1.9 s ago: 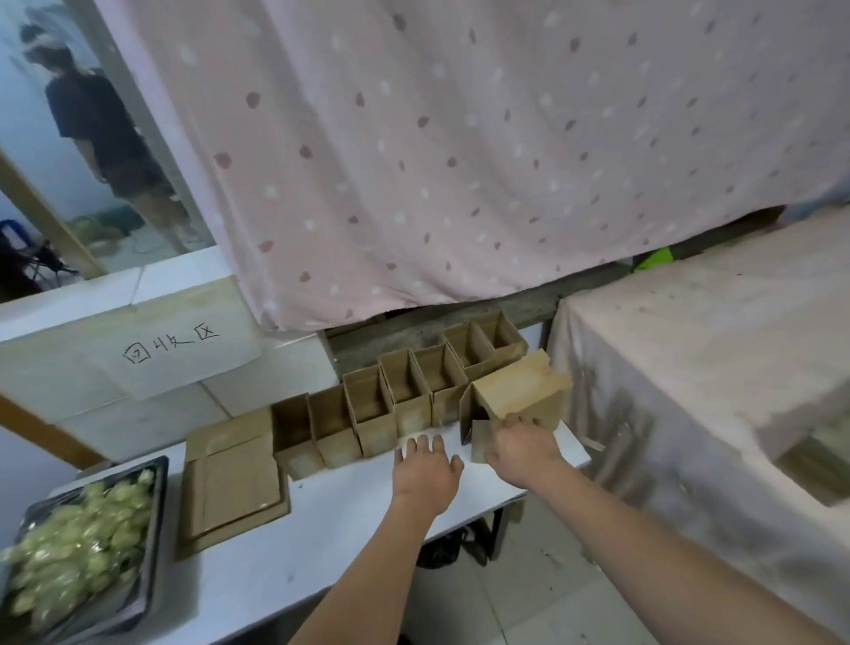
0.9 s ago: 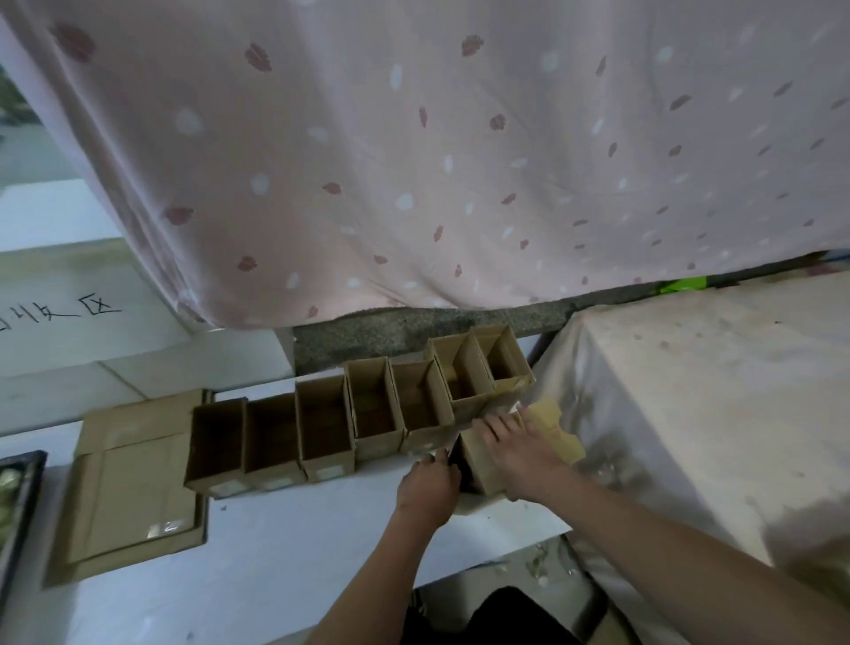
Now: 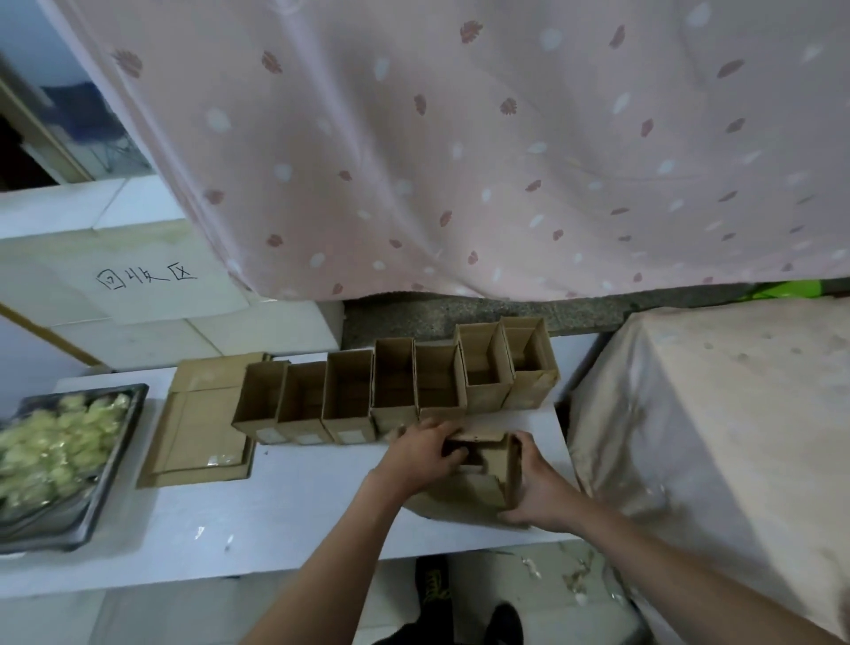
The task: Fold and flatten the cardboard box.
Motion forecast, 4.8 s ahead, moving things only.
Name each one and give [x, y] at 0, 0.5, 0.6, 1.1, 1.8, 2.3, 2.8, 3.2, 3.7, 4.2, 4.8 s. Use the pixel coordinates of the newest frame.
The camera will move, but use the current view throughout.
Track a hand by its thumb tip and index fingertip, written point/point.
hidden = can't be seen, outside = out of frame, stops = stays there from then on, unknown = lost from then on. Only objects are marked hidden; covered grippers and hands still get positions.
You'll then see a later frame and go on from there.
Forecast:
large brown cardboard box: [467, 476] [472, 478] [472, 478] [487, 479] [500, 485] [512, 486] [483, 475] [491, 474] [486, 466] [493, 482] [484, 484]
left hand: [463, 447]/[463, 423] [457, 455]/[460, 427] [455, 451]/[459, 426] [475, 458]/[466, 450] [464, 470]/[475, 477] [471, 449]/[434, 420] [450, 471]/[436, 471] [451, 466]/[430, 459] [435, 445]/[442, 441] [461, 497]/[462, 488] [453, 517]/[452, 480]
right hand: [490, 519]/[503, 427] [513, 521]/[516, 435] [517, 508]/[529, 441] [509, 460]/[505, 475] [530, 460]/[531, 481] [518, 445]/[524, 451] [513, 438]/[535, 400] [518, 468]/[539, 452] [532, 422]/[528, 434] [552, 490]/[575, 485] [541, 500]/[569, 483]

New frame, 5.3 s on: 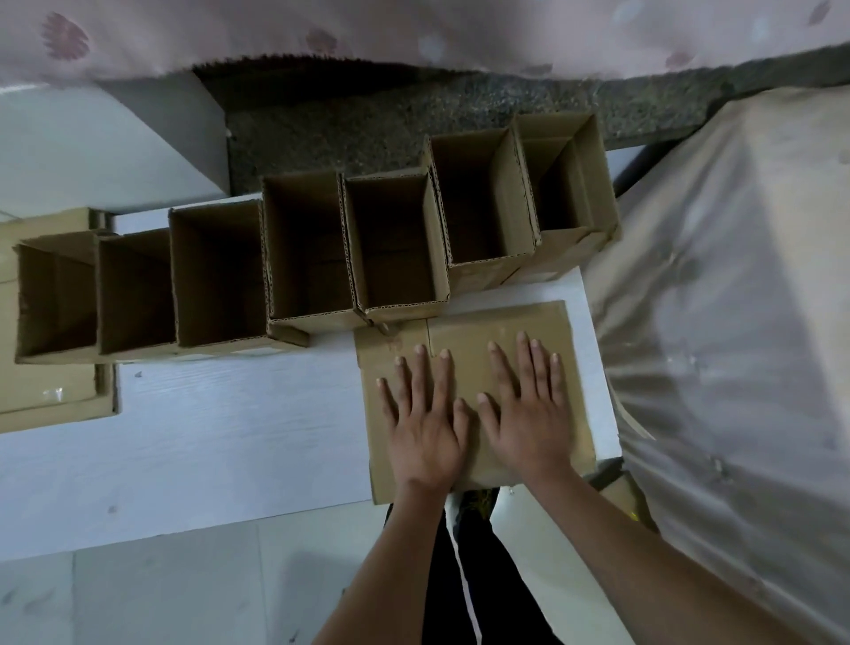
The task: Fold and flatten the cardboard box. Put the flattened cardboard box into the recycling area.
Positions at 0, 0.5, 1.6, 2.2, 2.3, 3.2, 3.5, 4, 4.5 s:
large brown cardboard box: [473, 399] [474, 400] [490, 473] [324, 553] [294, 580] outside outside outside outside
left hand: [456, 399]/[436, 355] [458, 396]/[434, 352] [481, 486]/[382, 455] [318, 624]/[300, 608] outside/[267, 633] outside outside outside outside
right hand: [483, 391]/[502, 344] [489, 392]/[507, 341] [563, 420]/[571, 401] [467, 537]/[465, 472] [448, 566]/[443, 502] outside outside outside outside

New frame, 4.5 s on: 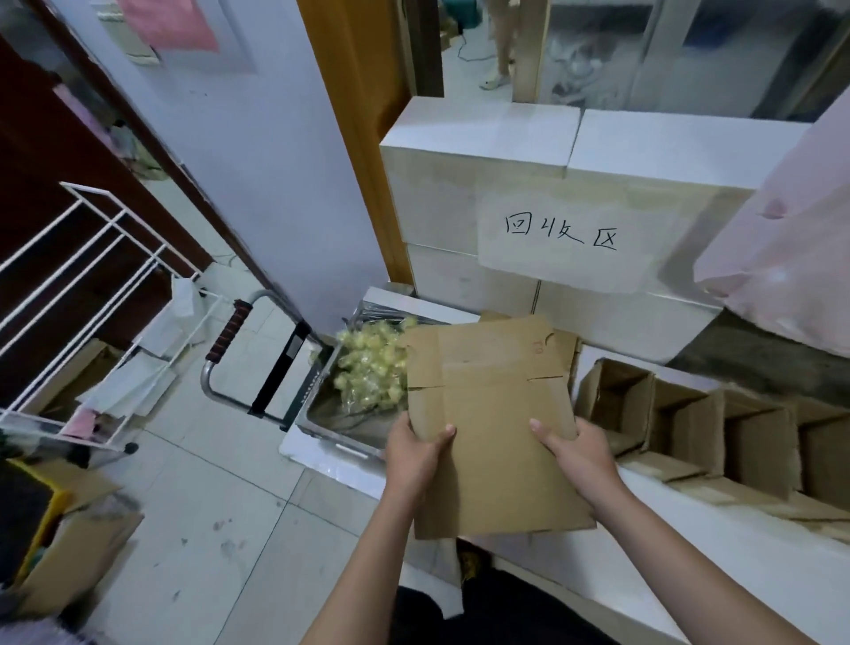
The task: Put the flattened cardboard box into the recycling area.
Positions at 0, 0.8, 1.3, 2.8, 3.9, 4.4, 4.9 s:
large brown cardboard box: [494, 426] [543, 381] [546, 380] [569, 386] [582, 389] [544, 384] [533, 425]
flat taped cardboard piece: [500, 363] [500, 363] [500, 363] [500, 363] [527, 341] [529, 331] [516, 352]
left hand: [455, 427]/[432, 413] [503, 385]/[485, 353] [508, 382]/[490, 362] [477, 412]/[498, 396] [489, 359]/[515, 337] [493, 340]/[521, 316] [505, 383]/[529, 340]
right hand: [532, 419]/[542, 417] [569, 373]/[584, 382] [567, 371]/[582, 384] [589, 410]/[582, 428] [570, 421]/[561, 442] [515, 396]/[524, 393] [491, 438]/[505, 431]

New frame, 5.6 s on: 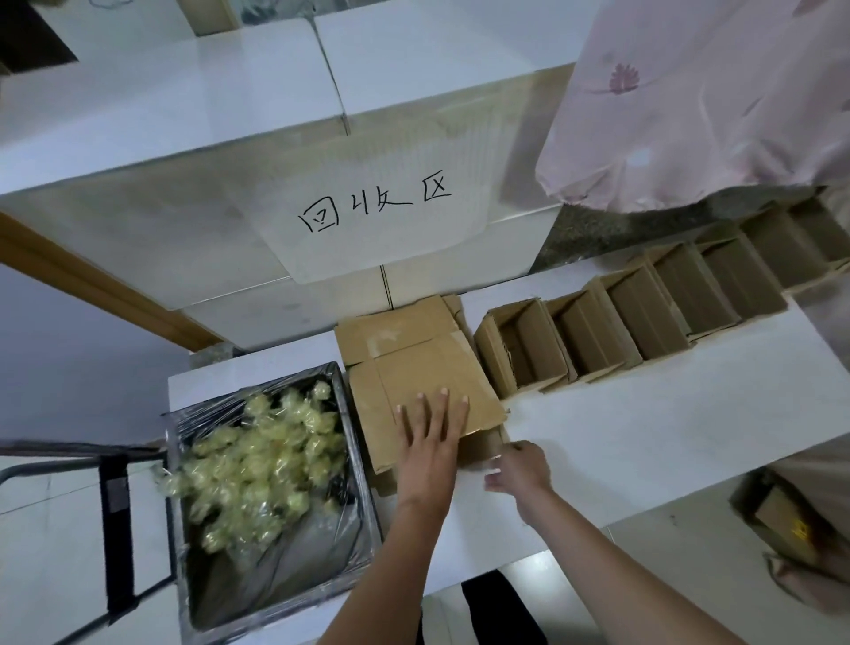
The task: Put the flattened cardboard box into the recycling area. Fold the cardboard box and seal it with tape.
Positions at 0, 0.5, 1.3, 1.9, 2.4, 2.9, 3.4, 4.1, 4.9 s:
large brown cardboard box: [481, 446] [477, 438] [468, 422] [440, 452] stops
left hand: [434, 455]/[459, 391] [445, 465]/[458, 404] [456, 456]/[466, 404] [404, 394]/[385, 365] [405, 388]/[384, 364] [429, 381]/[404, 365] [531, 464]/[503, 440] [840, 507]/[769, 470] outside
right hand: [506, 453]/[497, 453] [505, 437]/[505, 416] [481, 439]/[487, 431] [418, 388]/[429, 352] [418, 382]/[427, 348] [450, 378]/[467, 359] [575, 469]/[588, 449] outside outside

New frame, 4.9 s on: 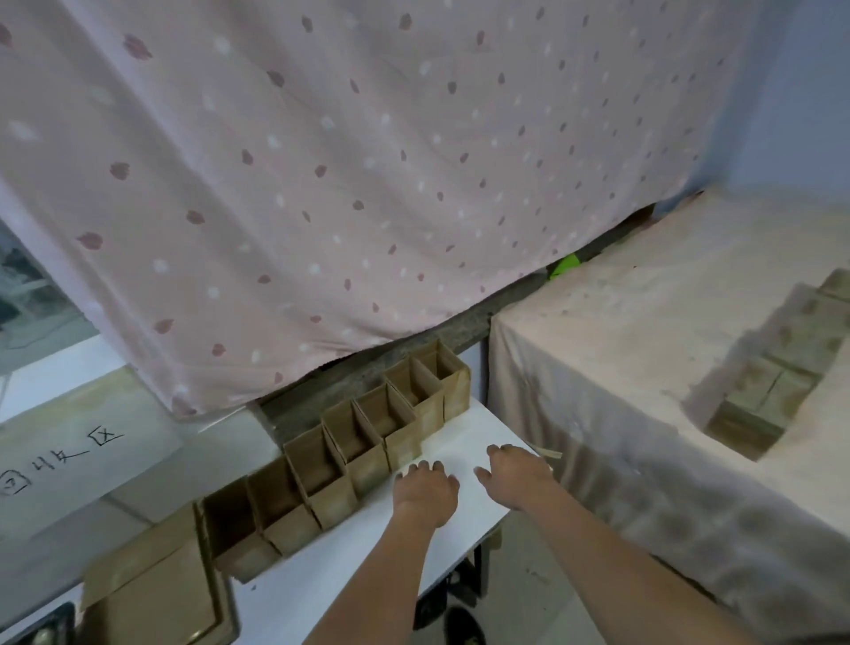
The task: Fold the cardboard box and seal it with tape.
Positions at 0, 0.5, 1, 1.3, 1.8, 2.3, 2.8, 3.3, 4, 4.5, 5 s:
small open cardboard box: [445, 376] [445, 376] [439, 363] [441, 371] [451, 378] [484, 402] [488, 425] [490, 432] [487, 421] [492, 414] [490, 429]
small open cardboard box: [418, 395] [418, 395] [409, 382] [410, 390] [421, 401] [449, 428] [452, 464] [419, 486] stops
left hand: [444, 475]/[432, 472] [439, 395]/[436, 402] [438, 385]/[429, 379] [436, 399]/[431, 391] [446, 411]/[444, 405] [474, 449]/[472, 439] [476, 499]/[474, 482] [450, 523]/[446, 502] [463, 406]/[462, 434] [492, 387]/[485, 415] [516, 428]/[470, 406]
right hand: [477, 464]/[495, 460] [462, 377]/[472, 377] [455, 372]/[447, 368] [458, 376]/[448, 379] [466, 384]/[460, 390] [507, 420]/[503, 424] [512, 448]/[504, 455] [514, 453]/[510, 457] [489, 411]/[489, 410] [497, 416]/[492, 417] [506, 400]/[488, 374]

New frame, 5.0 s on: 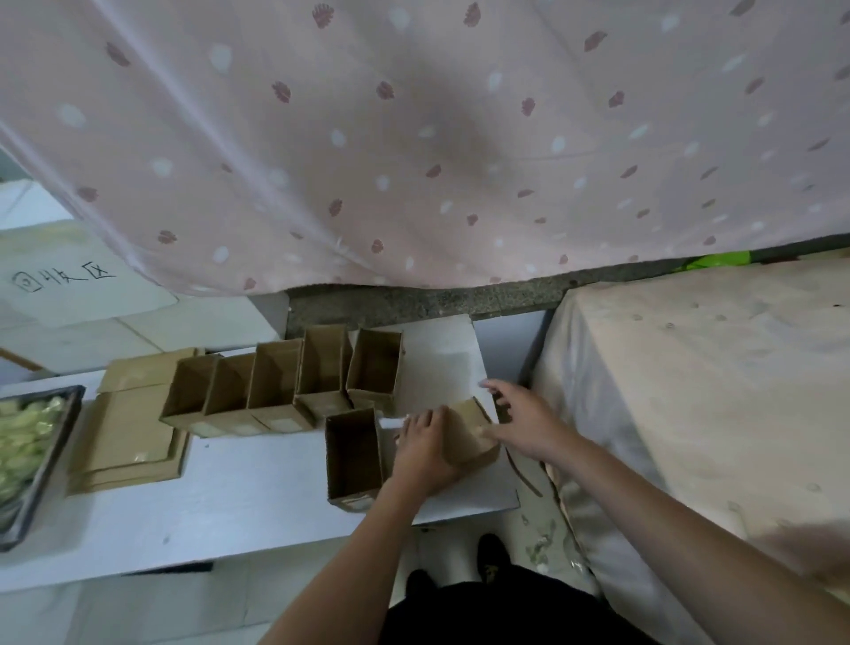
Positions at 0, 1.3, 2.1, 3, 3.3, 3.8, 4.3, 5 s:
small open cardboard box: [458, 439] [446, 442] [453, 441] [470, 422] stops
strip of clear tape: hidden [472, 432] [514, 422] [495, 396] [495, 400] [473, 421] [493, 409] [496, 408]
left hand: [476, 463]/[444, 405] [490, 448]/[446, 410] [493, 449]/[445, 408] [460, 461]/[437, 403] [456, 446]/[432, 395] [481, 426]/[449, 396] stops
right hand: [475, 430]/[480, 384] [468, 430]/[472, 428] [523, 421]/[516, 403] [490, 384]/[486, 399] [487, 401]/[482, 397] [477, 421]/[468, 419] [486, 413]/[489, 406] [488, 411]/[495, 411]

